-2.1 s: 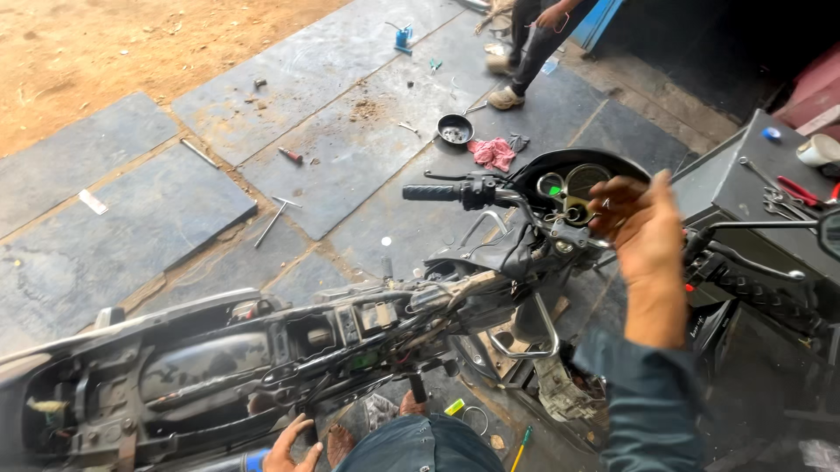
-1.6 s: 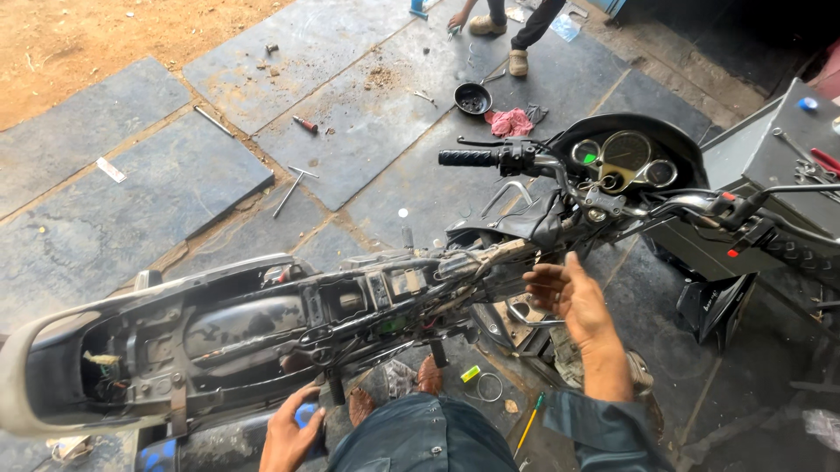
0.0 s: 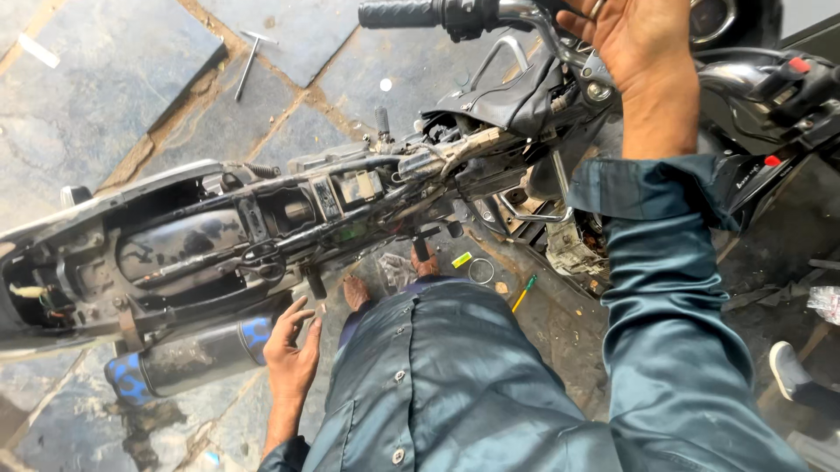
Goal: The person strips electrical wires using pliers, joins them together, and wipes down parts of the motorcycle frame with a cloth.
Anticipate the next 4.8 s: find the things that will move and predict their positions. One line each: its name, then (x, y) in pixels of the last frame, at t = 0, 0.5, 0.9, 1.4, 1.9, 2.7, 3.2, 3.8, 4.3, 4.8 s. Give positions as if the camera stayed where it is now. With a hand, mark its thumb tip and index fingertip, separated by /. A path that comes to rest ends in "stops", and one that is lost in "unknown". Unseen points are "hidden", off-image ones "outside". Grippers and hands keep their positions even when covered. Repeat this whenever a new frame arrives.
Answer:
red electrical wire: hidden hidden hidden (360, 29) (308, 200) (251, 299) (252, 319) (310, 268) (314, 270) (305, 288)
teal-handled pliers: hidden hidden hidden (285, 68) (285, 68) (285, 68) (306, 104) (396, 281) (383, 270) (332, 274)
left hand: (318, 322)/(311, 311) (327, 343)/(314, 335) (334, 345)/(321, 332) (353, 324)/(345, 316) (326, 263)/(340, 227) (237, 321)/(255, 313) (247, 343)/(259, 326) (304, 286)/(312, 272) (309, 279)/(315, 266) (313, 276)/(312, 262)

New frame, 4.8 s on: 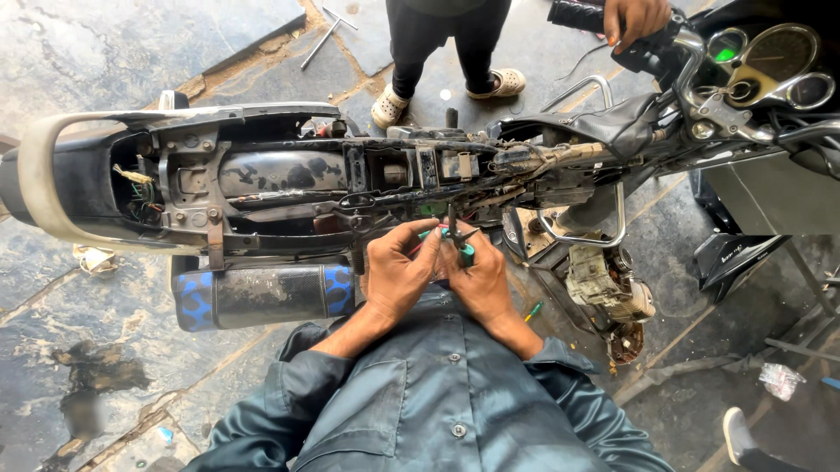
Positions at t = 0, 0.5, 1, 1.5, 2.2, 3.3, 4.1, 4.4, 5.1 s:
red electrical wire: (423, 241) (435, 234) (449, 227) (355, 229) (424, 222) hidden (351, 189) (358, 215) (469, 242)
teal-handled pliers: (454, 233) (451, 240) (461, 237) (456, 241) (464, 242) (472, 265) (468, 257) (468, 255) (481, 259)
left hand: (438, 230)/(435, 217) (444, 235)/(442, 220) (442, 235)/(447, 225) (436, 241)/(439, 229) (421, 229)/(448, 220) (463, 255)/(447, 260) (449, 263)/(458, 233) (447, 257)/(462, 228) (451, 230)/(444, 261)
right hand: (442, 245)/(451, 221) (439, 244)/(447, 226) (444, 246)/(457, 242) (444, 247)/(457, 237) (455, 245)/(465, 244) (450, 260)/(475, 239) (451, 287)/(443, 275) (449, 275)/(450, 264) (463, 281)/(463, 269)

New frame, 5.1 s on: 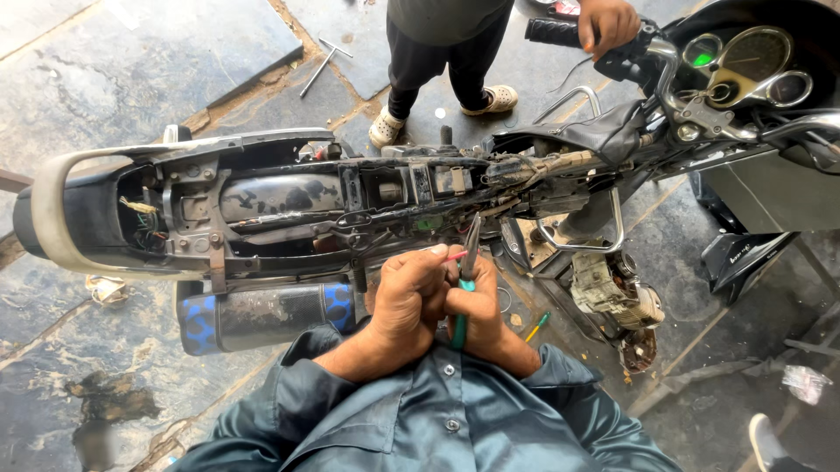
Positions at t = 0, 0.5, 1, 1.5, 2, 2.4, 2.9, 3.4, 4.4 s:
red electrical wire: (454, 258) (465, 259) (466, 257) (413, 237) (404, 248) (402, 236) (400, 220) (436, 234) hidden
teal-handled pliers: (467, 275) (476, 281) (482, 277) (479, 284) (481, 288) (494, 289) (457, 272) (469, 286) (471, 278)
left hand: (436, 248)/(431, 279) (440, 252)/(447, 277) (440, 253)/(441, 281) (448, 291)/(464, 272) (457, 293)/(466, 276) (468, 302)/(477, 288) (449, 266)/(471, 254) (453, 284)/(477, 269) (451, 250)/(437, 289)
right hand: (451, 298)/(451, 286) (462, 302)/(462, 276) (465, 302)/(462, 274) (459, 291)/(471, 263) (455, 305)/(454, 270) (467, 285)/(487, 254) (436, 288)/(445, 255) (450, 295)/(465, 266) (448, 287)/(454, 279)

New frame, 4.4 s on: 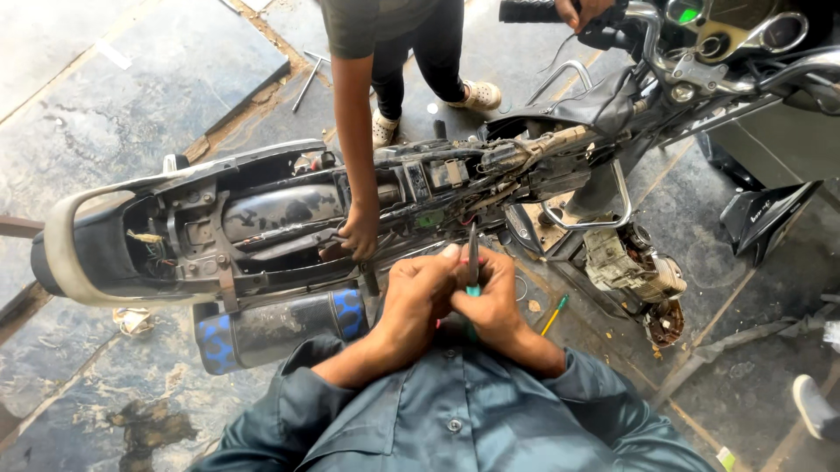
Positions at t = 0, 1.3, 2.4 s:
red electrical wire: hidden (390, 326) (444, 303)
teal-handled pliers: (472, 275) (447, 149) hidden
left hand: (446, 250)/(438, 291) (380, 296)/(392, 277) (397, 294)/(406, 286)
right hand: (451, 287)/(455, 279) (439, 136)/(435, 138) (488, 220)/(500, 232)

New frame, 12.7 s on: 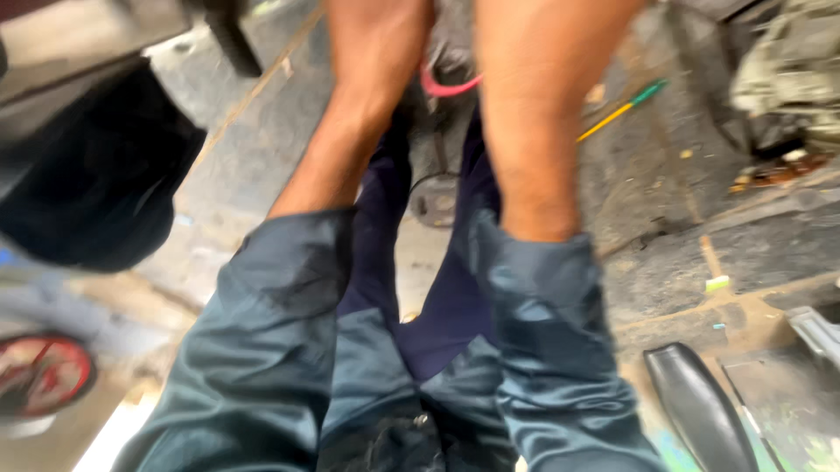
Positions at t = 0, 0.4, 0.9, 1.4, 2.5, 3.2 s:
red electrical wire: (449, 89) (432, 116) (462, 101) (453, 193) (247, 216) (313, 283)
left hand: outside outside outside (426, 93)/(433, 97) (231, 206)/(227, 188) (302, 250)/(291, 240)

